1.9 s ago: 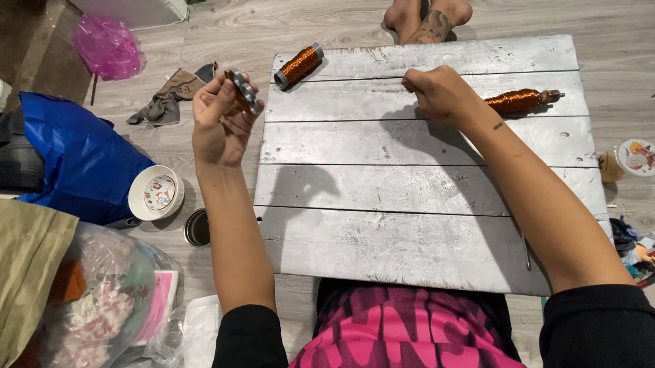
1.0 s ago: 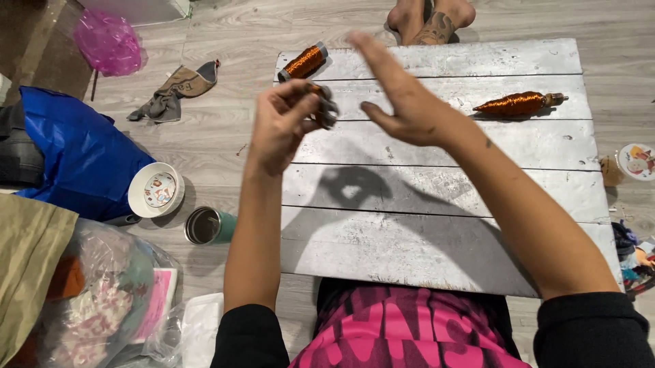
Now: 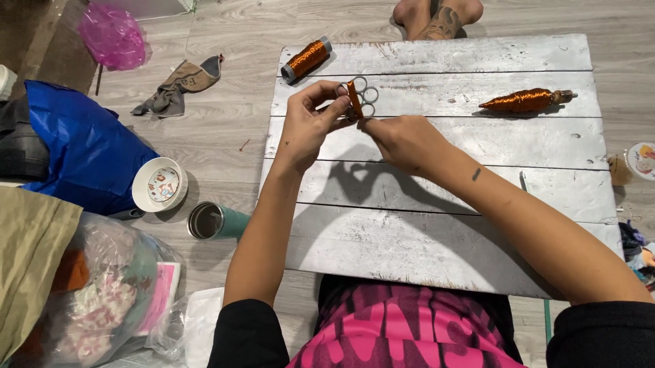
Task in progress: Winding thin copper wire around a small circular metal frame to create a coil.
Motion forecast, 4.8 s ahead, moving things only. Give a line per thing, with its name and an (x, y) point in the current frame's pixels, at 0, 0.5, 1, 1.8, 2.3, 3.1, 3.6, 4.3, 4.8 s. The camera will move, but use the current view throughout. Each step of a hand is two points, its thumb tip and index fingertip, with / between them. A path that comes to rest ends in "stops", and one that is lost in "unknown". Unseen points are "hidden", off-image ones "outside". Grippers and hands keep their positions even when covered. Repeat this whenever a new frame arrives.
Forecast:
metal ring frame with copper coil: (355, 100) (358, 104) (377, 120) (380, 121) (378, 118) (384, 124) (385, 125) (383, 120) (384, 128)
tapered spindle of copper wire: (525, 100) (525, 100) (525, 100) (530, 97) (524, 104) (531, 107) (524, 111) (466, 108) hidden
left hand: (348, 97)/(348, 90) (350, 102)/(352, 97) (372, 123)/(373, 116) (372, 118)/(375, 112) (370, 115)/(373, 110) (377, 125)/(378, 120) (380, 128)/(379, 120) (377, 116)/(379, 112) (382, 125)/(380, 124)
right hand: (374, 129)/(374, 133) (383, 124)/(372, 128) (396, 80)/(388, 83) (396, 81)/(380, 89) (401, 133)/(394, 133) (402, 92)/(393, 92) (389, 101)/(381, 104) (407, 119)/(408, 124) (415, 114)/(402, 108)

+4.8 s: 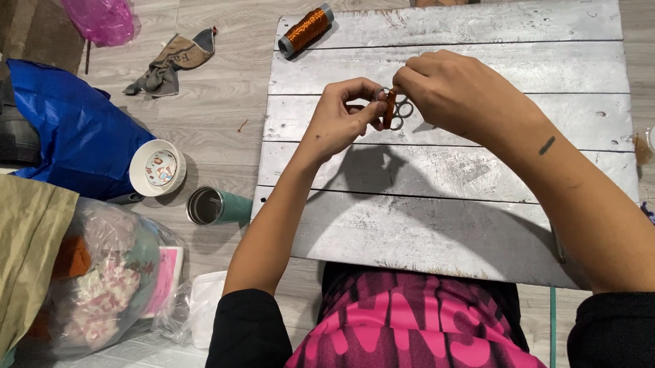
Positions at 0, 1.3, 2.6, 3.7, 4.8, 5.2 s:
metal ring frame with copper coil: (391, 109) (356, 68) (356, 74) (394, 108) (392, 108) (377, 90)
tapered spindle of copper wire: hidden (441, 163) (399, 180) stops
left hand: (389, 106)/(387, 104) (350, 71)/(349, 65) (349, 75)/(350, 72) (386, 105)/(393, 98) (385, 104)/(388, 96) (369, 85)/(370, 78)
right hand: (425, 92)/(411, 86) (393, 131)/(387, 130) (395, 119)/(391, 121) (415, 73)/(401, 73) (408, 85)/(396, 92) (399, 137)/(398, 140)

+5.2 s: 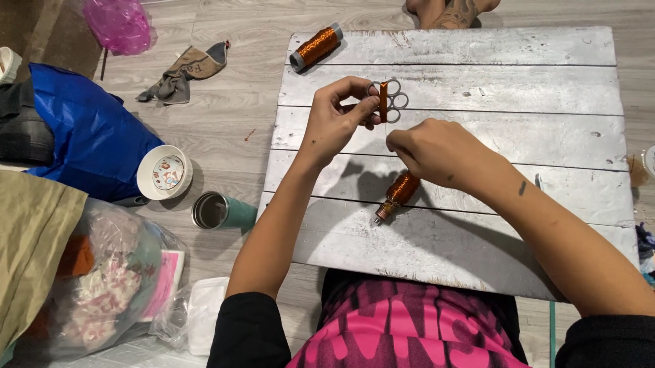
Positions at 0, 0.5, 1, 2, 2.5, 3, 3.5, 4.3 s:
metal ring frame with copper coil: (384, 102) (393, 110) (396, 123) (399, 126) (395, 117) (374, 85) (397, 108) (412, 138)
tapered spindle of copper wire: (401, 190) (401, 190) (401, 190) (401, 190) (401, 190) (401, 190) (391, 129) hidden
left hand: (377, 97)/(378, 91) (385, 106)/(388, 101) (389, 118)/(393, 114) (393, 122)/(397, 118) (391, 113)/(392, 104) (365, 82)/(367, 78) (388, 103)/(392, 96) (407, 139)/(409, 131)
right hand: (403, 148)/(402, 151) (407, 131)/(413, 140) (413, 102)/(414, 104) (417, 97)/(413, 97) (402, 109)/(395, 117) (392, 128)/(390, 135) (418, 122)/(423, 129) (451, 81)/(444, 83)

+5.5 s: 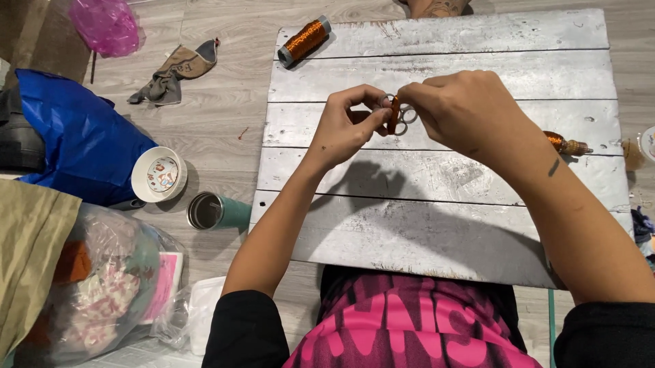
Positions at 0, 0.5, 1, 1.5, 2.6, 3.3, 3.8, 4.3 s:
metal ring frame with copper coil: (395, 116) (401, 128) (370, 96) (358, 79) (375, 101) (380, 127) (380, 131) (385, 134)
left hand: (390, 109)/(393, 104) (395, 131)/(396, 126) (362, 96)/(361, 91) (348, 80)/(350, 75) (370, 99)/(371, 94) (373, 124)/(381, 121) (373, 129)/(381, 126) (377, 131)/(381, 129)
right hand: (416, 96)/(419, 103) (422, 92)/(407, 90) (405, 113)/(388, 113) (393, 129)/(384, 125) (401, 115)/(395, 120) (409, 111)/(397, 111) (410, 110)/(399, 112) (417, 112)/(396, 118)

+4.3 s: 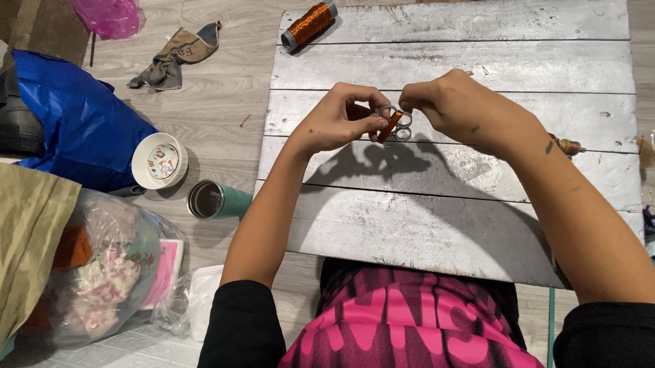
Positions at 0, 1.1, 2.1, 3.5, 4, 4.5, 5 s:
metal ring frame with copper coil: (392, 125) (396, 82) (405, 102) (385, 78) (376, 74) (374, 73) (401, 102)
tapered spindle of copper wire: (551, 141) (551, 141) (400, 178) (377, 66) stops
left hand: (384, 121)/(388, 119) (388, 79)/(388, 77) (402, 102)/(400, 99) (377, 80)/(377, 72) (369, 75)/(370, 72) (368, 75)/(367, 71) (395, 105)/(396, 97)
right hand: (427, 101)/(404, 108) (409, 138)/(409, 153) (433, 94)/(420, 94) (404, 131)/(405, 134) (418, 142)/(412, 138) (417, 150)/(409, 142) (432, 92)/(419, 88)

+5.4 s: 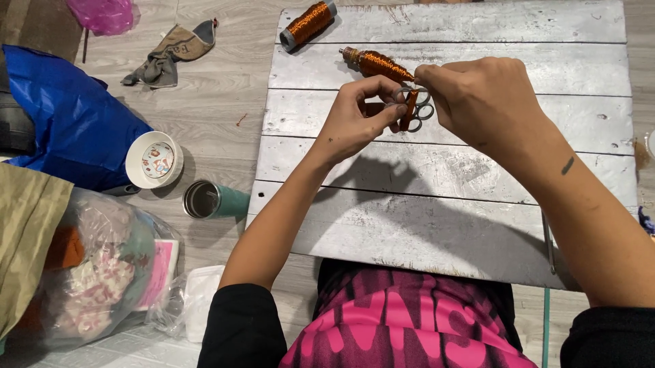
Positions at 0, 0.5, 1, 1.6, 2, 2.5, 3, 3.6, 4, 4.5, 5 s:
metal ring frame with copper coil: (409, 110) (412, 116) (395, 92) (380, 70) (393, 91) (403, 108) (404, 113) (407, 127) (397, 119) (361, 63) (354, 59)
left hand: (404, 114)/(404, 106) (409, 119)/(405, 113) (387, 91)/(384, 82) (372, 74)/(371, 70) (386, 94)/(385, 87) (404, 112)/(400, 104) (403, 117)/(400, 109) (404, 132)/(401, 122) (391, 113)/(394, 105) (351, 68)/(351, 58) (348, 60)/(348, 55)
right hand: (436, 79)/(427, 77) (437, 76)/(425, 78) (418, 119)/(408, 117) (409, 139)/(405, 137) (412, 117)/(409, 120) (433, 97)/(422, 96) (436, 91)/(437, 101) (430, 90)/(426, 89) (413, 103)/(413, 113) (397, 144)/(400, 149) (394, 155)/(397, 159)

